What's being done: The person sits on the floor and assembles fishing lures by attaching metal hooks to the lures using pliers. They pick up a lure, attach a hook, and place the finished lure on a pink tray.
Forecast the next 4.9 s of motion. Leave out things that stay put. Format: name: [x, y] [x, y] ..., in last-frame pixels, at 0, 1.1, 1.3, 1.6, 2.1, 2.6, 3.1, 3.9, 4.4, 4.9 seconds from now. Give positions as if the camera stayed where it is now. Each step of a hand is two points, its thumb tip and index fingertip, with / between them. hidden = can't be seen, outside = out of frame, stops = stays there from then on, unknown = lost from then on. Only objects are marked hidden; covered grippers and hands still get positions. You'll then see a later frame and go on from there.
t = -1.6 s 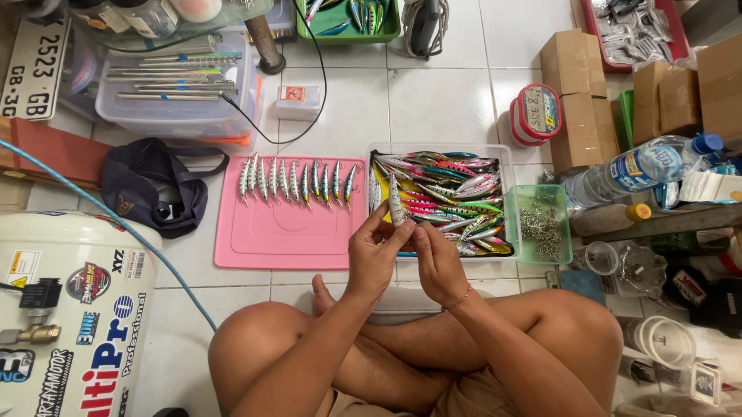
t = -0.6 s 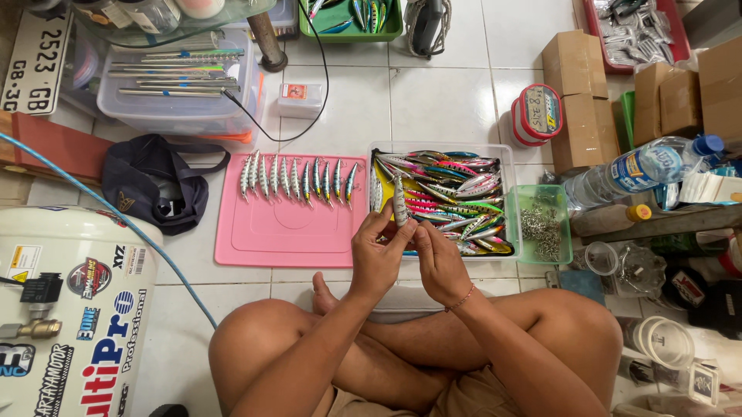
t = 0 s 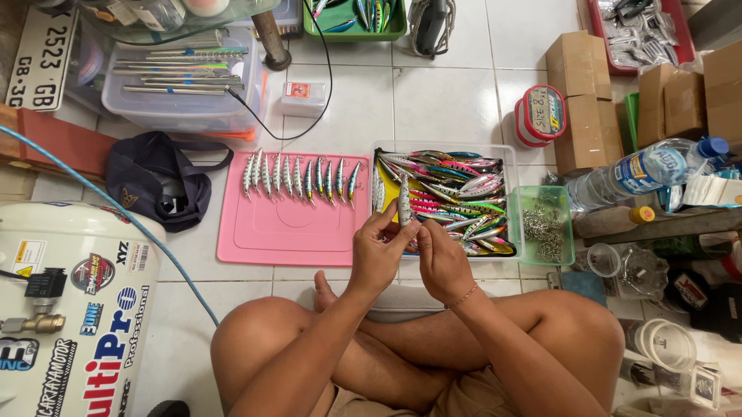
silver striped fishing lure: [403, 200] [404, 200] [402, 200] [402, 198] [400, 200] [403, 201] [404, 201] [251, 142] [231, 182] [232, 173]
black-handled pliers: hidden hidden [420, 241] [419, 243] hidden hidden hidden [411, 247] [405, 250] [404, 256]
left hand: [417, 224]/[398, 196] [418, 223]/[396, 197] [416, 220]/[396, 197] [416, 219]/[396, 195] [415, 219]/[394, 196] [417, 222]/[396, 196] [418, 224]/[396, 198] [254, 157]/[241, 151] [228, 195]/[222, 192] [229, 192]/[221, 182]
right hand: [421, 229]/[421, 245] [421, 230]/[426, 241] [425, 226]/[421, 250] [427, 223]/[424, 248] [422, 225]/[419, 244] [419, 228]/[423, 244] [421, 228]/[423, 244] [405, 249]/[415, 252] [396, 253]/[408, 256] [393, 259]/[403, 259]

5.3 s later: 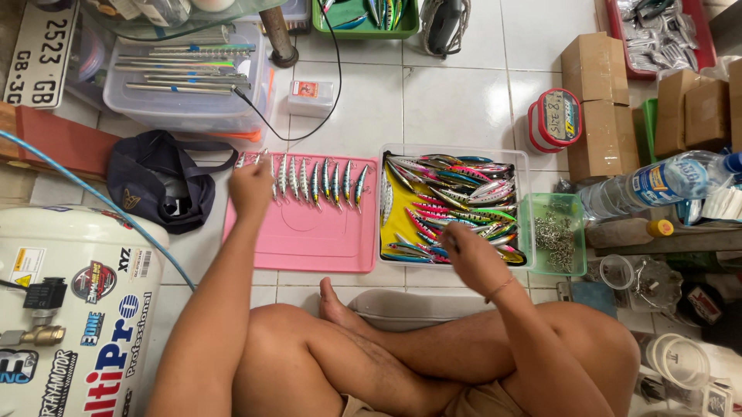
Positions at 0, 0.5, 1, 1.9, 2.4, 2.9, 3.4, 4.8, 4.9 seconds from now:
silver striped fishing lure: [387, 199] hidden hidden [399, 185] [432, 214] [410, 236] [427, 231] [420, 243] [418, 241]
black-handled pliers: [450, 241] [625, 217] [561, 210] [566, 190] [534, 189] [497, 229] [507, 228] [500, 231] [497, 230]
left hand: [262, 163]/[271, 176] [396, 198]/[394, 174] [409, 212]/[404, 195] [380, 188]/[384, 182] [429, 236]/[430, 207] [405, 226]/[419, 226] [419, 230]/[437, 227] [418, 226]/[426, 244] [414, 226]/[427, 233]
right hand: [443, 245]/[443, 242] [602, 208]/[604, 219] [554, 215]/[553, 211] [560, 199]/[562, 202] [507, 191]/[511, 184] [463, 231]/[470, 222] [475, 228]/[482, 217] [466, 230]/[474, 219] [465, 232]/[472, 221]

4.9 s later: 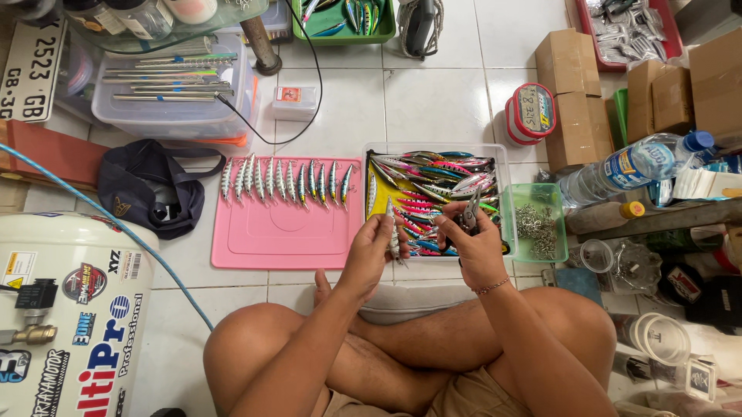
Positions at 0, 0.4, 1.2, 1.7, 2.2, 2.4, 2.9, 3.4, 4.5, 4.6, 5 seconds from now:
silver striped fishing lure: [392, 229] [390, 218] [389, 225] [387, 224] [377, 208] [378, 207] [378, 217] [421, 240] [414, 231] stops
black-handled pliers: [468, 217] [462, 219] [451, 225] [448, 228] [420, 251] [422, 253] [429, 245] [459, 218] hidden hidden hidden
small metal ring: hidden [429, 222] [417, 229] [415, 229] [408, 217] [408, 217] hidden hidden hidden hidden hidden
left hand: [388, 216]/[402, 222] [389, 219]/[403, 225] [412, 230]/[409, 225] [410, 225]/[409, 219] [401, 220]/[402, 217] [404, 220]/[403, 217] [391, 215]/[383, 196] [428, 243]/[433, 251] [420, 233]/[430, 239] [419, 234]/[429, 237] [417, 235]/[426, 231]
right hand: [438, 220]/[445, 209] [433, 223]/[440, 213] [420, 232]/[426, 221] [417, 233]/[423, 224] [422, 232]/[402, 265] [422, 231]/[403, 265] [430, 225]/[414, 253] [434, 219]/[436, 221] [432, 218]/[419, 237] [434, 217]/[421, 239] [432, 218]/[418, 244]

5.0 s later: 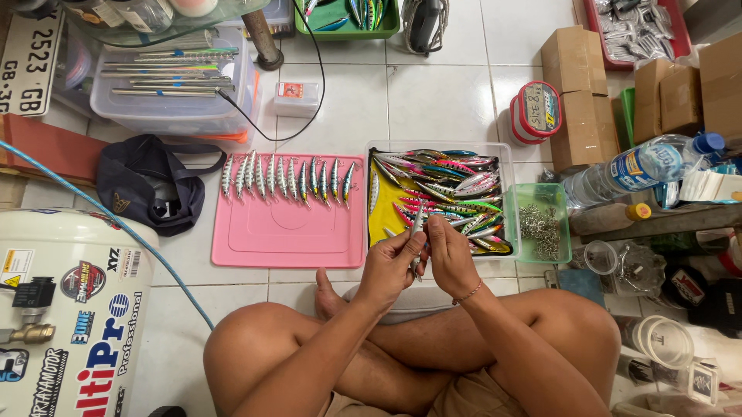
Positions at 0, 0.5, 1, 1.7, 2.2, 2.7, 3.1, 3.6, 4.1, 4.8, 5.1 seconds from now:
silver striped fishing lure: [416, 229] [415, 226] [412, 224] [414, 224] [414, 227] [413, 225] [376, 200] [381, 203] [383, 223] [388, 213] [395, 213]
black-handled pliers: hidden [431, 232] [431, 234] [432, 236] hidden hidden hidden hidden hidden [468, 225] [464, 229]
left hand: [421, 236]/[430, 232] [420, 233]/[418, 223] [417, 231]/[415, 222] [418, 231]/[416, 222] [420, 233]/[420, 226] [419, 230]/[418, 221] [381, 209]/[380, 210] [383, 217]/[374, 207] [390, 221]/[399, 215] [415, 235]/[416, 222] [422, 237]/[420, 229]
right hand: [436, 219]/[421, 245] [434, 217]/[424, 247] [435, 215]/[424, 246] [435, 216]/[423, 239] [427, 216]/[430, 237] [427, 214]/[423, 234] [516, 195]/[503, 193] [544, 195]/[545, 194] [547, 205]/[547, 209] [433, 220]/[429, 215] [434, 226]/[429, 220]

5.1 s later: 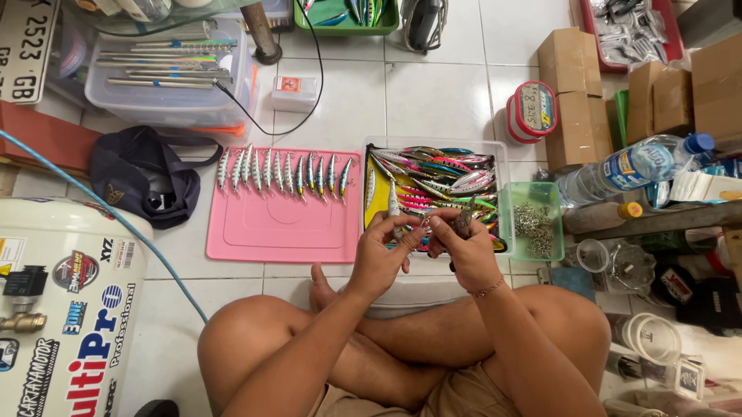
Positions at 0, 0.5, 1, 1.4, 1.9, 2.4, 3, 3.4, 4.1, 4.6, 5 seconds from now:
silver striped fishing lure: [394, 206] [391, 206] [394, 205] [386, 206] [386, 207] [394, 207] [383, 201] [385, 200] [380, 198] [387, 200] [393, 203]
black-handled pliers: [461, 224] [459, 230] [458, 230] [450, 233] [455, 233] [460, 232] [439, 251] [431, 253] [434, 244] [421, 240] hidden
left hand: [420, 230]/[418, 222] [419, 230]/[416, 219] [421, 230]/[419, 221] [418, 227]/[415, 223] [418, 228]/[415, 221] [422, 233]/[419, 227] [408, 224]/[409, 219] [409, 224]/[410, 218] [403, 219]/[402, 208] [401, 218]/[390, 197] [411, 222]/[393, 200]
right hand: [432, 220]/[427, 214] [431, 228]/[432, 224] [434, 225]/[432, 226] [425, 228]/[426, 229] [429, 226]/[426, 220] [435, 225]/[434, 225] [438, 230]/[418, 253] [432, 237]/[414, 263] [436, 225]/[422, 254] [427, 225]/[416, 248] [417, 230]/[408, 246]

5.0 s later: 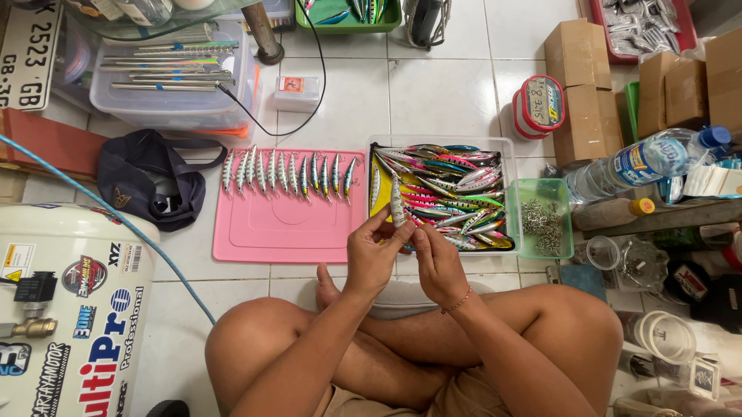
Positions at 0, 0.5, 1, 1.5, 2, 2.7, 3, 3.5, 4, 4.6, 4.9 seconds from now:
silver striped fishing lure: [397, 204] [398, 205] [393, 206] [393, 206] [399, 205] [399, 202] [397, 201] [400, 202] [396, 200] [392, 199] [371, 190]
left hand: [414, 224]/[396, 201] [413, 223]/[394, 199] [408, 224]/[387, 202] [409, 224]/[388, 202] [411, 225]/[392, 200] [413, 222]/[394, 198] [410, 223]/[394, 198] [413, 224]/[393, 198] [409, 219]/[393, 197] [408, 217]/[388, 196] [383, 208]/[367, 191]

